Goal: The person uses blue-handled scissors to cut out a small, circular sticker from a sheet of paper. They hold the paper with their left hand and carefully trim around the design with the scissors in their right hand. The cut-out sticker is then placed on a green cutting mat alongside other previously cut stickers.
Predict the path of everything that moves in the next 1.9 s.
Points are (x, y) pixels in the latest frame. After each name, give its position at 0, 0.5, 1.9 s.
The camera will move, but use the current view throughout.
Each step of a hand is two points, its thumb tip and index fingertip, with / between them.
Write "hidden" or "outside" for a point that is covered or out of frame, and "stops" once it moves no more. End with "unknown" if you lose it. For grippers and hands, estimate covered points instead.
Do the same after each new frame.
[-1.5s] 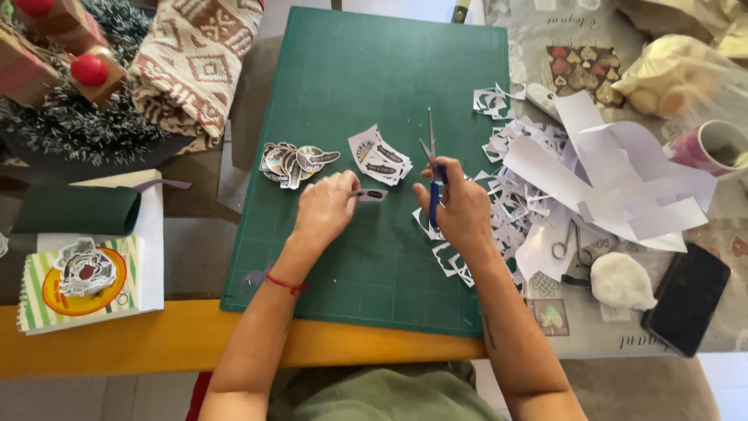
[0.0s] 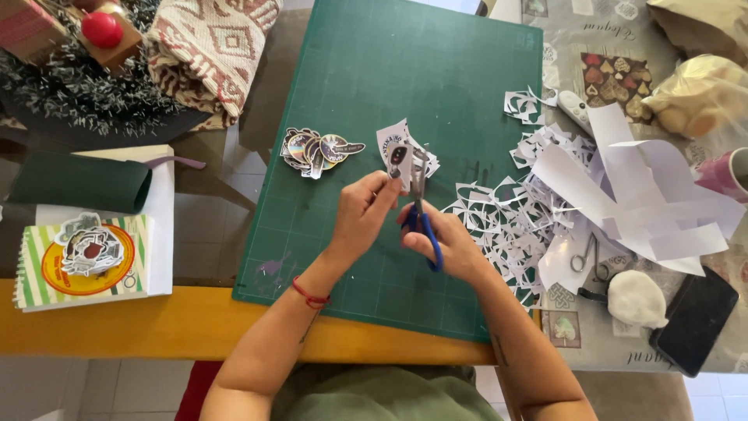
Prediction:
right hand: (401, 240)/(401, 223) (390, 254)/(393, 230) (397, 254)/(402, 248)

